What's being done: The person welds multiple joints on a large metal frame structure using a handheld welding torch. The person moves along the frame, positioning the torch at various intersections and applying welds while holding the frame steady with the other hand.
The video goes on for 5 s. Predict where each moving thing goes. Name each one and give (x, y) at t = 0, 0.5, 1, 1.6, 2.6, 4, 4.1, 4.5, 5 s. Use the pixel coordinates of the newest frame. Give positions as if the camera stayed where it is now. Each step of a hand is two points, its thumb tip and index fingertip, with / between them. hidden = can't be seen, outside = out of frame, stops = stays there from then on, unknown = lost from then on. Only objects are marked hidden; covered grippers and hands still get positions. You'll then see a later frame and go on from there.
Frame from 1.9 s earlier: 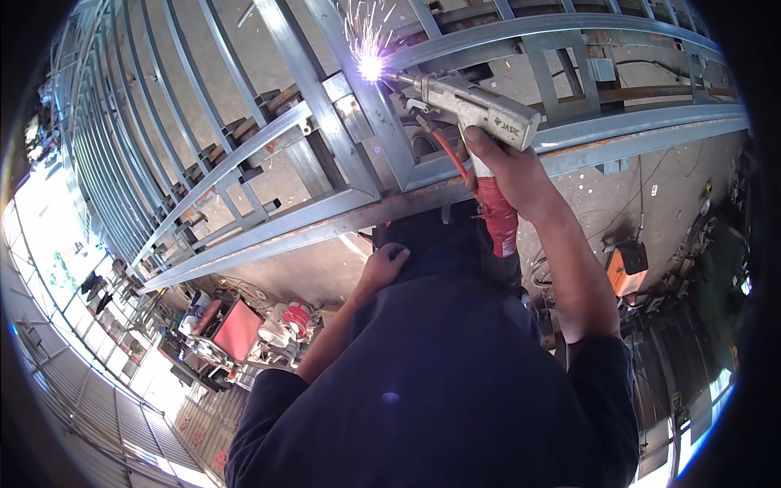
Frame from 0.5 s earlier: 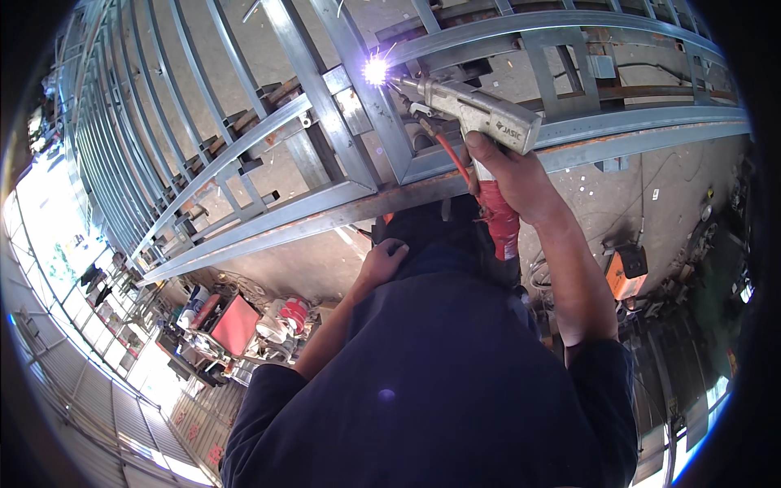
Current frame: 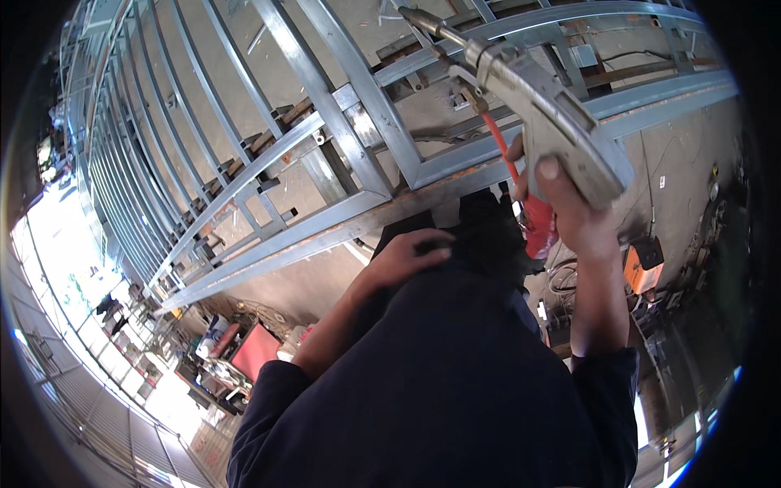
silver handheld welding torch: (549, 116) (463, 257) (427, 263) (417, 261) (415, 264) (415, 273) stops
left hand: (445, 256)/(449, 238) (428, 336)/(447, 322) (389, 330)/(404, 324) (380, 326)/(398, 316) (381, 325)/(399, 318) (373, 331)/(396, 323) stops
right hand: (538, 157)/(521, 122) (435, 280)/(444, 263) (393, 280)/(424, 258) (382, 270)/(417, 251) (379, 270)/(413, 251) (381, 277)/(402, 270) (382, 277)/(403, 269) (381, 281)/(405, 269) (380, 279)/(410, 267)

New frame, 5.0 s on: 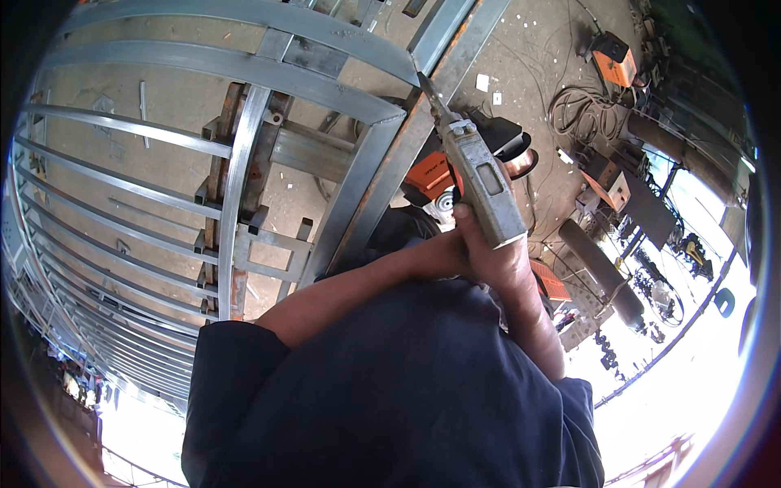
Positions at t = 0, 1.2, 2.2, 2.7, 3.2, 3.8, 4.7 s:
silver handheld welding torch: (482, 179) (492, 178) (460, 199) (461, 203) (461, 205) (459, 187) (454, 183)
left hand: (487, 271)/(500, 241) (497, 265)/(499, 249) (476, 263)/(494, 247) (473, 274)/(491, 260) (472, 276)/(488, 257) (471, 266)/(484, 243) (470, 258)/(485, 239)
right hand: (460, 207)/(476, 171) (471, 206)/(472, 201) (432, 229)/(473, 170) (433, 234)/(474, 177) (434, 236)/(474, 182) (429, 218)/(472, 160) (423, 213)/(465, 156)

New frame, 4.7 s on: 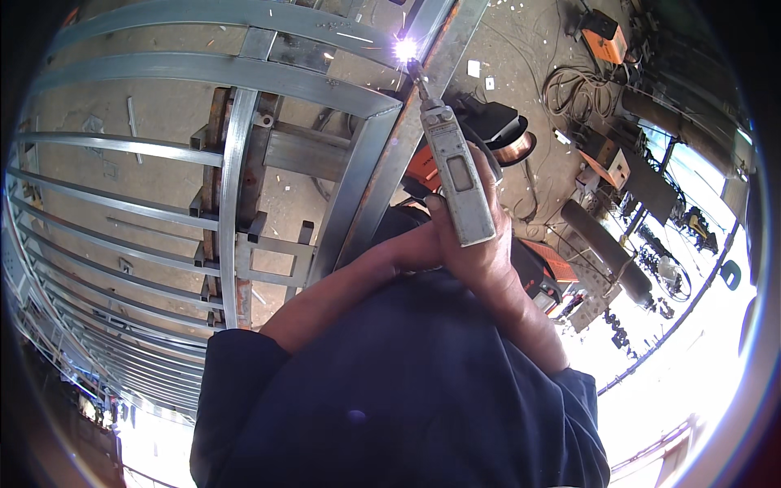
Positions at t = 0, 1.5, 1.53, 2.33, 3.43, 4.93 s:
silver handheld welding torch: (458, 173) (479, 191) (479, 191) (469, 194) (469, 167) (484, 171)
left hand: (479, 249)/(492, 228) (485, 267)/(498, 244) (485, 267)/(498, 244) (482, 268)/(497, 243) (484, 252)/(495, 226) (501, 253)/(510, 222)
right hand: (428, 207)/(468, 144) (455, 220)/(491, 163) (454, 221)/(490, 164) (444, 228)/(479, 167) (443, 202)/(482, 136) (469, 207)/(503, 139)

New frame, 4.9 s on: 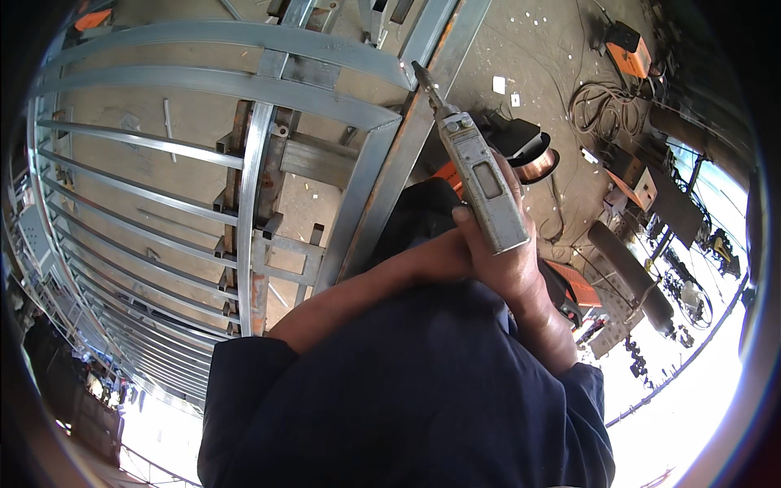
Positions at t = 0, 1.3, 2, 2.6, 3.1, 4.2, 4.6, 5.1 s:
silver handheld welding torch: (481, 181) hidden hidden outside outside outside hidden hidden
left hand: (499, 264)/(511, 234) outside outside/(248, 1) outside outside outside outside outside

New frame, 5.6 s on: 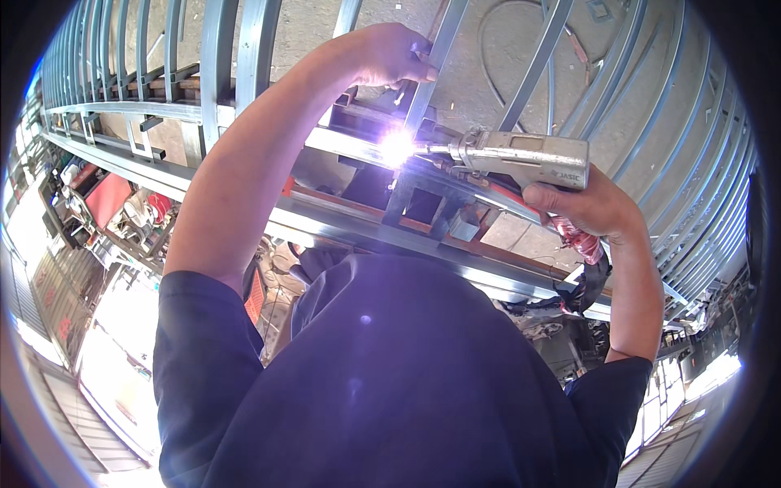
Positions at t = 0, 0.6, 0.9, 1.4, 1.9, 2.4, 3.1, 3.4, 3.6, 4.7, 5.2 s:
silver handheld welding torch: (527, 159) (532, 158) (536, 161) (574, 171) (583, 198) (583, 196) (585, 197) (588, 200) (588, 201) (613, 225) (613, 224)
left hand: (443, 82)/(424, 49) (441, 83)/(426, 51) (439, 79)/(424, 50) (435, 71)/(419, 44) (507, 111)/(489, 82) (507, 114)/(487, 88) (508, 113)/(488, 96) (506, 114)/(485, 91) (507, 114)/(485, 92) (557, 140)/(538, 111) (560, 144)/(543, 118)
right hand: (526, 196)/(514, 169) (530, 196)/(522, 168) (533, 199)/(525, 171) (573, 208)/(562, 180) (588, 231)/(574, 207) (584, 231)/(569, 200) (584, 232)/(572, 203) (588, 235)/(576, 205) (588, 236)/(577, 207) (612, 259)/(601, 231) (611, 258)/(601, 222)

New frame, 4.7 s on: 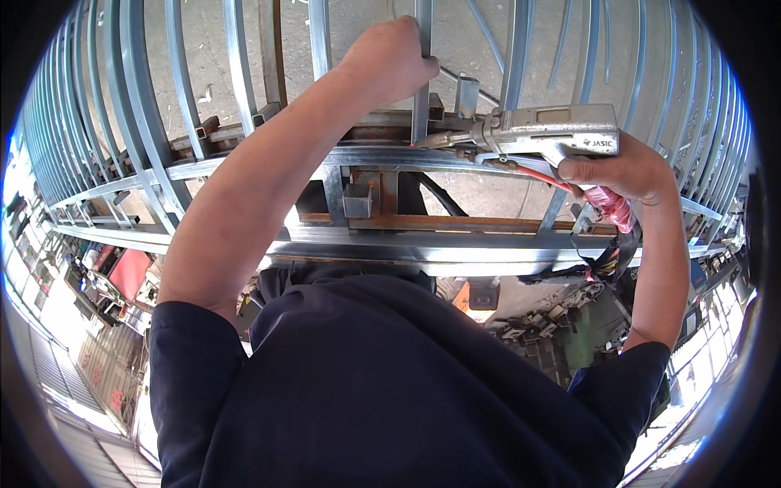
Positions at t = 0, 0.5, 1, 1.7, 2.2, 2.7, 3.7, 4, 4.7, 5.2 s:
silver handheld welding torch: (555, 132) (557, 132) (562, 135) (569, 140) (591, 191) (437, 284) (435, 283) (380, 253) (338, 240) (343, 233)
left hand: (434, 66)/(403, 48) (437, 67)/(411, 52) (432, 65)/(414, 66) (436, 65)/(409, 55) (296, 140)/(281, 133) (340, 189)/(285, 170) (350, 163)/(293, 160) (344, 165)/(300, 155) (309, 173)/(311, 173) (302, 210)/(290, 195)
right hand: (561, 176)/(552, 150) (562, 176)/(549, 139) (564, 178)/(554, 149) (571, 181)/(561, 156) (590, 245)/(581, 210) (432, 314)/(437, 253) (420, 310)/(439, 252) (375, 279)/(379, 224) (360, 255)/(323, 227) (367, 250)/(328, 221)

